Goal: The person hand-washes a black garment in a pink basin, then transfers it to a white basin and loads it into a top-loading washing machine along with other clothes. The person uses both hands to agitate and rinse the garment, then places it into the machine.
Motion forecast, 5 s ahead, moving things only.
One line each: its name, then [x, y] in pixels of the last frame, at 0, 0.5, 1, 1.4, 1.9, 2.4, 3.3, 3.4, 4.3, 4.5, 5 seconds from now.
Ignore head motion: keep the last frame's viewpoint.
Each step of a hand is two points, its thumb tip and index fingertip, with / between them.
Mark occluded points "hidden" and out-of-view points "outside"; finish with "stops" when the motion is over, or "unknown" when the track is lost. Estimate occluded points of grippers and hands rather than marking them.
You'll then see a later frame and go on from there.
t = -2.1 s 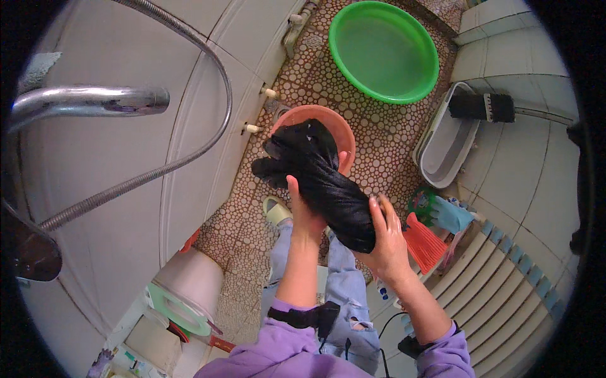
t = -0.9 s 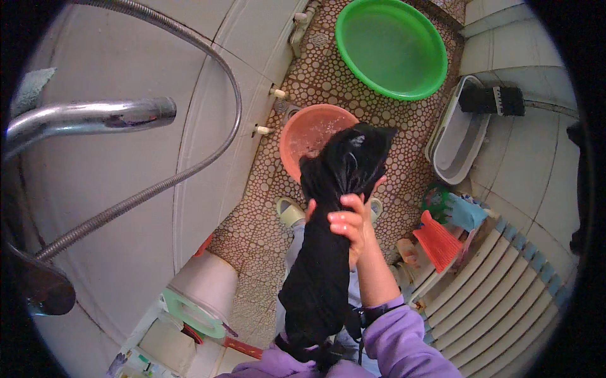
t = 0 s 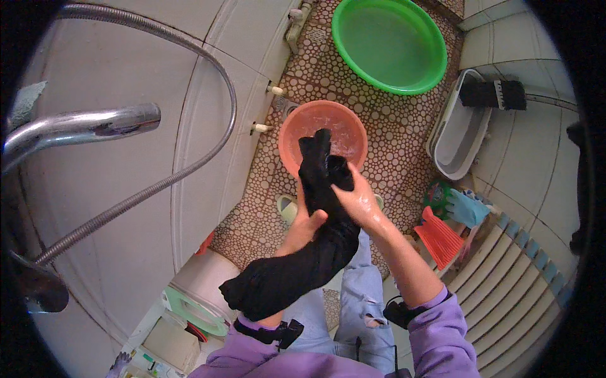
black garment: [320, 241] [335, 244] [333, 285] [311, 279] [295, 290] [273, 292] [406, 240] [409, 239] [348, 182] [344, 187] [376, 227]
left hand: [326, 211]/[301, 172] [309, 236]/[355, 226] [342, 260]/[350, 232] [351, 227]/[342, 206] [350, 243]/[335, 193] [329, 218]/[318, 201] [314, 241]/[328, 238] [297, 233]/[311, 228] [385, 262]/[396, 255] [383, 262]/[390, 255] [277, 198]/[289, 198]
right hand: [327, 184]/[334, 163] [390, 165]/[335, 143] [350, 190]/[345, 189] [317, 182]/[322, 177] [321, 200]/[331, 173] [296, 319]/[243, 271] [441, 317]/[471, 184] [480, 257]/[488, 169] [340, 126]/[346, 116] [332, 139]/[341, 128] [457, 237]/[470, 196]

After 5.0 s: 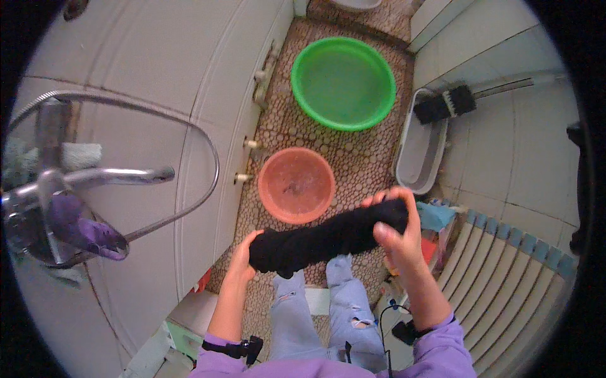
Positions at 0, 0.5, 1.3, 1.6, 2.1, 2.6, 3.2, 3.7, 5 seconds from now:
black garment: [327, 238] [483, 262] [534, 151] [538, 63] hidden outside outside outside outside
white plastic basin: [356, 4] [356, 4] [356, 4] [356, 4] [356, 4] [356, 4] [356, 4] [356, 4] outside
left hand: [255, 230]/[266, 229] [237, 295]/[228, 287] [259, 227]/[260, 226] [253, 125]/[252, 127] [262, 66]/[252, 67] unknown
right hand: [373, 228]/[387, 199] [489, 288]/[512, 254] [566, 149]/[566, 143] unknown

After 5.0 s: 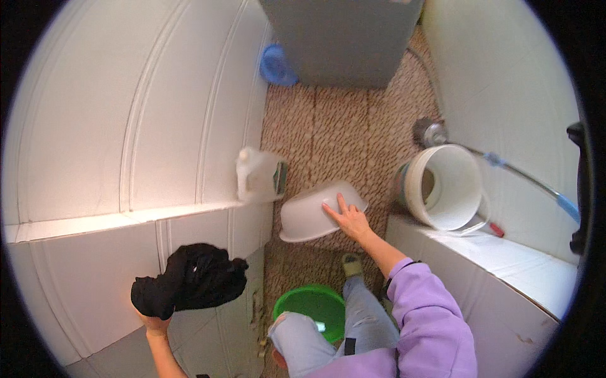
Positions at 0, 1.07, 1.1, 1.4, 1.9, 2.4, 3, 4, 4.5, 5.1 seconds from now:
black garment: [189, 281] [181, 206] [177, 197] [83, 69] outside outside stops
white plastic basin: [320, 211] [333, 36] [330, 31] [305, 25] outside [257, 1] [254, 15] [253, 18] [248, 28] [245, 26]
left hand: [167, 299]/[155, 283] [169, 229]/[153, 217] [161, 220]/[147, 209] [50, 80]/[60, 81] outside outside [213, 64]/[218, 65] [216, 40]/[223, 44] [215, 45]/[225, 50] [213, 40]/[224, 46]
right hand: [344, 215]/[323, 204] [411, 55]/[407, 42] [411, 50]/[404, 44] [380, 20]/[374, 21] outside outside outside outside outside outside

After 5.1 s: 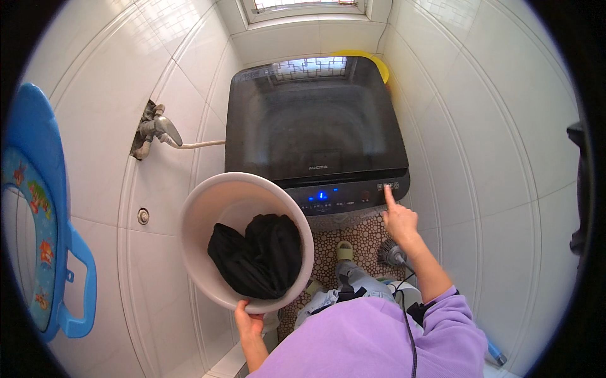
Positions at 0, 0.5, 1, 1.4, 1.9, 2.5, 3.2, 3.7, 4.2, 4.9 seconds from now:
black garment: [257, 257] [257, 257] [257, 257] [257, 257] [257, 257] [257, 257] [257, 257] [257, 257] [257, 257] [237, 224]
white plastic basin: [247, 242] [236, 244] [231, 245] [238, 245] [246, 249] [249, 242] [248, 242] [241, 230] [243, 222] [239, 210]
washing machine lid: [312, 119] [312, 119] [312, 119] [312, 119] [309, 123] [309, 118] [301, 56] [307, 17] [303, 19] [331, 27]
left hand: [244, 299]/[249, 294] [236, 300]/[240, 295] [232, 300]/[237, 294] [238, 301]/[242, 295] [251, 304]/[254, 298] [252, 300]/[254, 294] [243, 301]/[244, 297] [243, 293]/[243, 291] [249, 285]/[239, 283] [248, 272]/[226, 271]
right hand: [384, 215]/[387, 185] [367, 225]/[362, 193] [365, 226]/[361, 194] [365, 197]/[372, 178] [374, 176]/[382, 170] [376, 172]/[380, 168] [402, 42]/[408, 38] outside outside [251, 210]/[224, 204]

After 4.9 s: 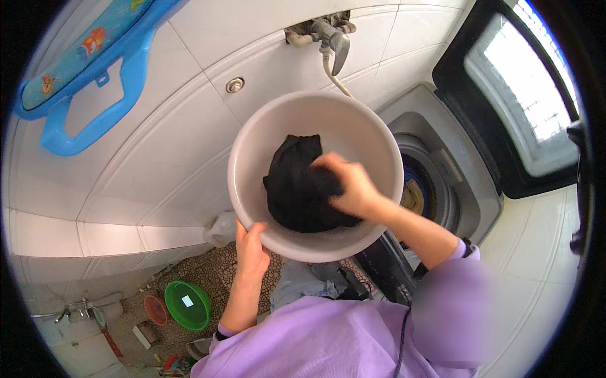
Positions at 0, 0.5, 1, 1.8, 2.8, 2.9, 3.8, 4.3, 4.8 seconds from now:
black garment: [303, 187] [468, 103] [521, 146] [386, 193] [395, 189] stops
white plastic basin: [315, 176] [313, 176] [307, 174] [284, 184] [275, 194] [278, 192] [314, 183] [311, 192] [313, 189]
yellow garment: [412, 197] [412, 197] [412, 197] [412, 197] [397, 189] [407, 178] [388, 181] [364, 184] [359, 180]
light blue shirt: [411, 174] [411, 174] [411, 174] [411, 174] [391, 227] [398, 220] [525, 135] [290, 172] [287, 169]
left hand: [264, 225]/[249, 200] [259, 216]/[248, 197] [243, 212]/[236, 197] [221, 221]/[215, 212] [217, 231]/[212, 219] [218, 228]/[213, 217] [253, 218]/[244, 192] [256, 208]/[251, 189] [255, 211]/[249, 191]
right hand: [327, 194]/[315, 165] [573, 146]/[561, 134] [565, 163]/[559, 153] [384, 194]/[396, 200] [403, 218]/[403, 212] [409, 215]/[410, 208] unknown

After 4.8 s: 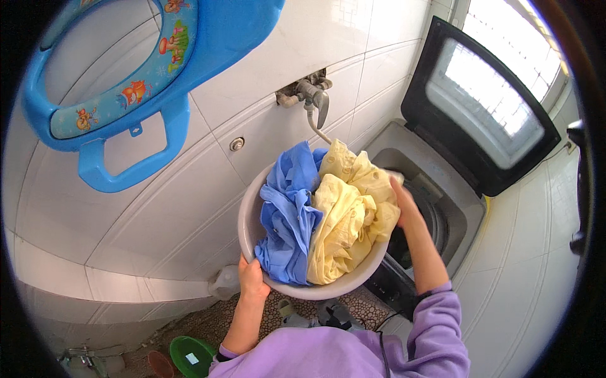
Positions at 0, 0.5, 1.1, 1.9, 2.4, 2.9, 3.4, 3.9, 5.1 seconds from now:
white plastic basin: [312, 227] [312, 231] [311, 228] [296, 241] [281, 261] [262, 276] [292, 242] [312, 228] [267, 265]
yellow garment: [350, 213] [306, 221] [324, 239] stops
light blue shirt: [289, 213] [289, 213] [303, 200] [303, 192] stops
dark blue-gray garment: hidden hidden hidden hidden [395, 222] [386, 228] [406, 212] [440, 127] [248, 287]
left hand: [265, 251]/[258, 235] [263, 254]/[255, 240] [261, 254]/[252, 241] [234, 266]/[236, 258] [244, 285]/[230, 268] [216, 287]/[214, 283] [233, 262]/[238, 255] [257, 256]/[251, 241] [221, 288]/[217, 279]
right hand: [392, 175]/[379, 178] [342, 248]/[335, 231] [337, 237]/[337, 224] [410, 166]/[399, 164] [386, 234]/[404, 215] [385, 238]/[395, 226] [411, 212]/[416, 197] [541, 135]/[525, 125] [377, 233]/[386, 228]

